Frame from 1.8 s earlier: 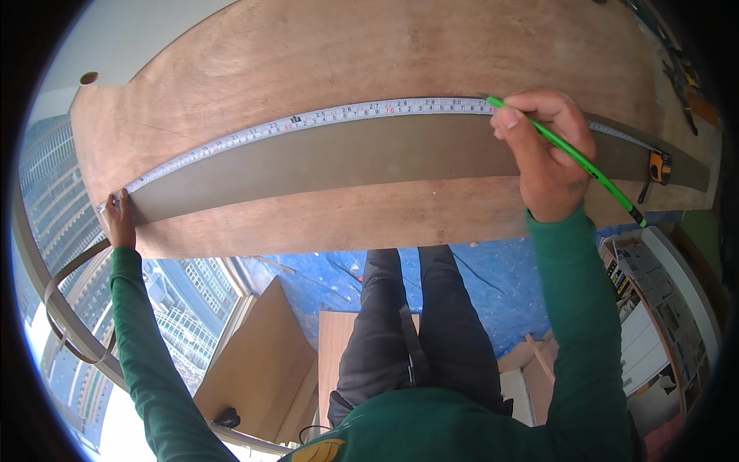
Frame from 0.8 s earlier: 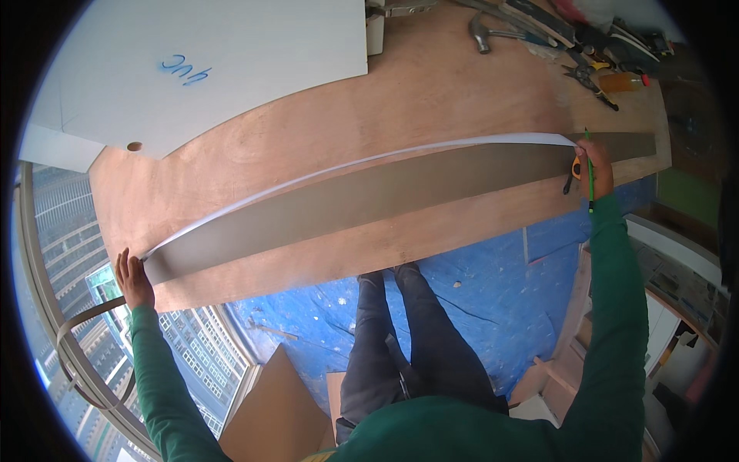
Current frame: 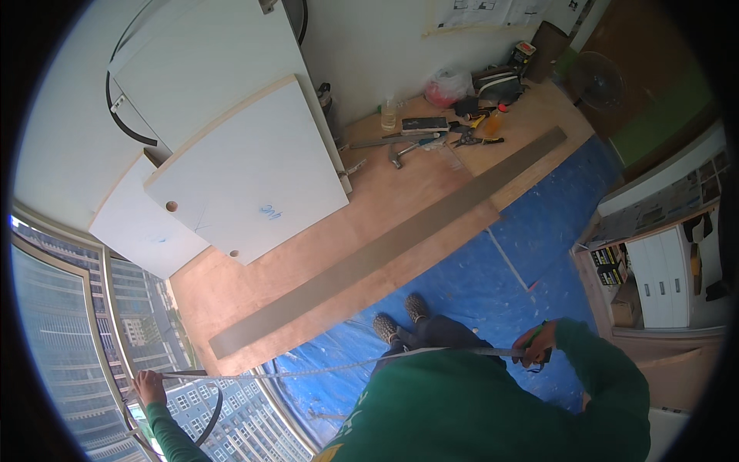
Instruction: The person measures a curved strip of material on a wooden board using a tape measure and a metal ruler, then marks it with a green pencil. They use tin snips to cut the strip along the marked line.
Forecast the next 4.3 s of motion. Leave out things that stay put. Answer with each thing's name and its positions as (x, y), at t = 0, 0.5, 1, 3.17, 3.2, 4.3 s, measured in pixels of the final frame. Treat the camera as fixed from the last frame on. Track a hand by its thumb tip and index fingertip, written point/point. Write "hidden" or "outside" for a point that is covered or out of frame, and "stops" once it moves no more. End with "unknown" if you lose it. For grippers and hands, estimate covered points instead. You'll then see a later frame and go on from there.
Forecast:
orange and black tape measure: (532, 350) (539, 357) (589, 310) (527, 125) (528, 124) (526, 118)
green pencil: (531, 338) (526, 346) (559, 317) (526, 132) (527, 133) hidden
left hand: (160, 375)/(157, 378) (126, 309)/(125, 311) (148, 229)/(143, 233) (539, 298)/(533, 302) (538, 297)/(532, 301) (407, 142)/(414, 149)
right hand: (525, 364)/(518, 361) (519, 364)/(518, 356) (555, 335)/(548, 322) (519, 131)/(515, 123) (519, 128)/(517, 122) (587, 204)/(589, 206)

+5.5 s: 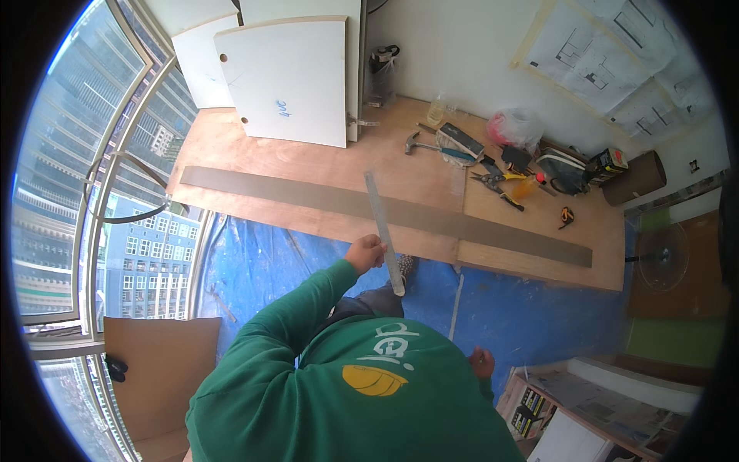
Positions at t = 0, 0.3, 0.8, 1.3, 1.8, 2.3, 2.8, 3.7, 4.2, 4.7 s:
green pencil: hidden (442, 357) (336, 285) (312, 265) (320, 265) stops
metal ruler: (385, 233) (357, 250) (335, 217) (320, 196) (324, 204) stops
left hand: (387, 243)/(383, 250) (358, 261)/(355, 266) (333, 241)/(329, 245) (316, 194)/(319, 184) (322, 206)/(330, 190) (323, 212)/(332, 189) stops
right hand: (478, 349)/(475, 356) (434, 347)/(429, 356) (327, 271)/(325, 275) (313, 247)/(309, 252) (321, 246)/(316, 252) stops

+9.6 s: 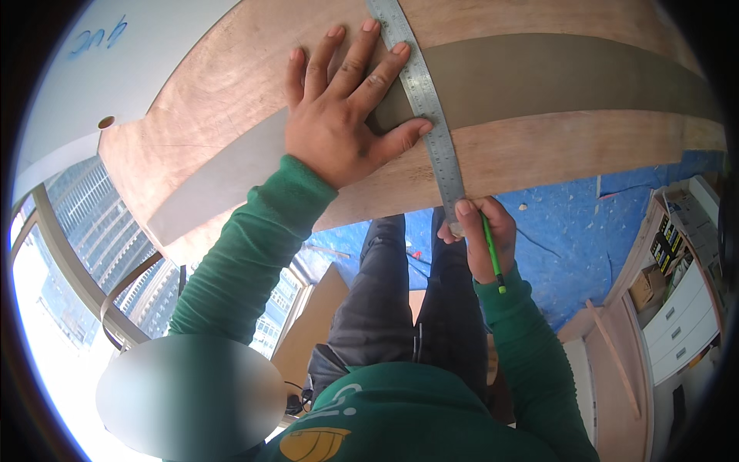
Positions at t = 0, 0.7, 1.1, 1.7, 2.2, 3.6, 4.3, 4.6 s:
green pencil: (491, 248) (514, 271) (507, 250) (491, 197) (489, 196) (506, 197) (490, 158) (482, 114)
metal ruler: (424, 99) (417, 88) stops
right hand: (463, 201)/(454, 212) (499, 228)/(488, 222) (487, 224)/(495, 207) (470, 179)/(479, 163) (469, 175)/(475, 160) (482, 175)/(484, 164) (462, 134)/(465, 120) (453, 86)/(455, 76)

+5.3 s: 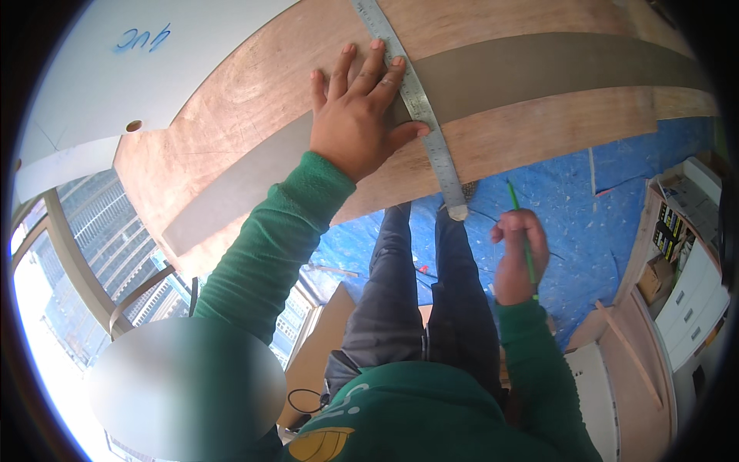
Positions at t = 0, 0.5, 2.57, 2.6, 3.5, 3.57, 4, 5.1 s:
green pencil: (523, 239) (512, 244) outside stops
metal ruler: (416, 98) (480, 105) outside stops
left hand: (421, 130)/(401, 60) (391, 90)/(369, 46) (367, 97)/(353, 57) (367, 98)/(352, 57) unknown
right hand: (508, 215)/(500, 211) (516, 230)/(502, 232) unknown

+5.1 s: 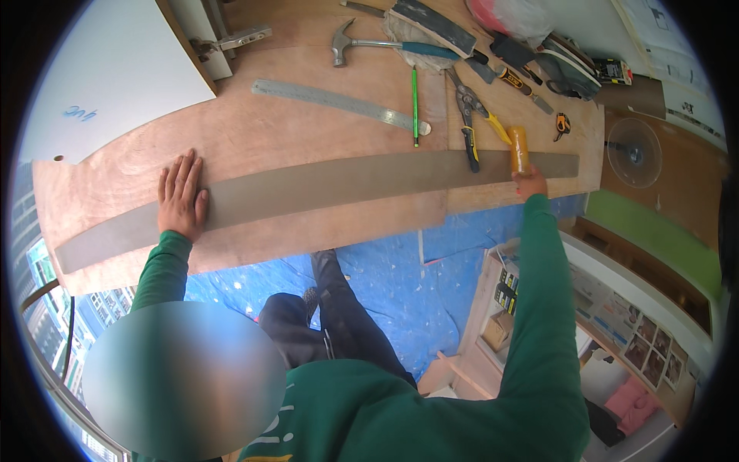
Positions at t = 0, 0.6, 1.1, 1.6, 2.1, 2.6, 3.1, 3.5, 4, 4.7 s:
yellow-handled tin snips: (471, 113) (471, 113) (471, 113) (472, 109) (474, 107) (483, 115) (496, 188) (312, 291) (259, 243) (256, 242)
bottle of orange liquid with red cap: (520, 155) (520, 94) stops
left hand: (199, 190)/(197, 157) (205, 187)/(202, 154) (204, 190)/(201, 156) (206, 188)/(203, 154) (209, 185)/(205, 153) (210, 185)/(206, 153) (215, 187)/(210, 155) (220, 225)/(216, 182) (217, 220)/(224, 181) (217, 213)/(220, 173)
right hand: (514, 173)/(525, 164) (545, 99)/(532, 79) (488, 135)/(506, 109) (453, 142)/(471, 128) (456, 128)/(482, 105) (476, 143)/(504, 109) (485, 215)/(486, 201) (320, 318)/(311, 296) (267, 261)/(259, 240) (261, 265)/(252, 241)

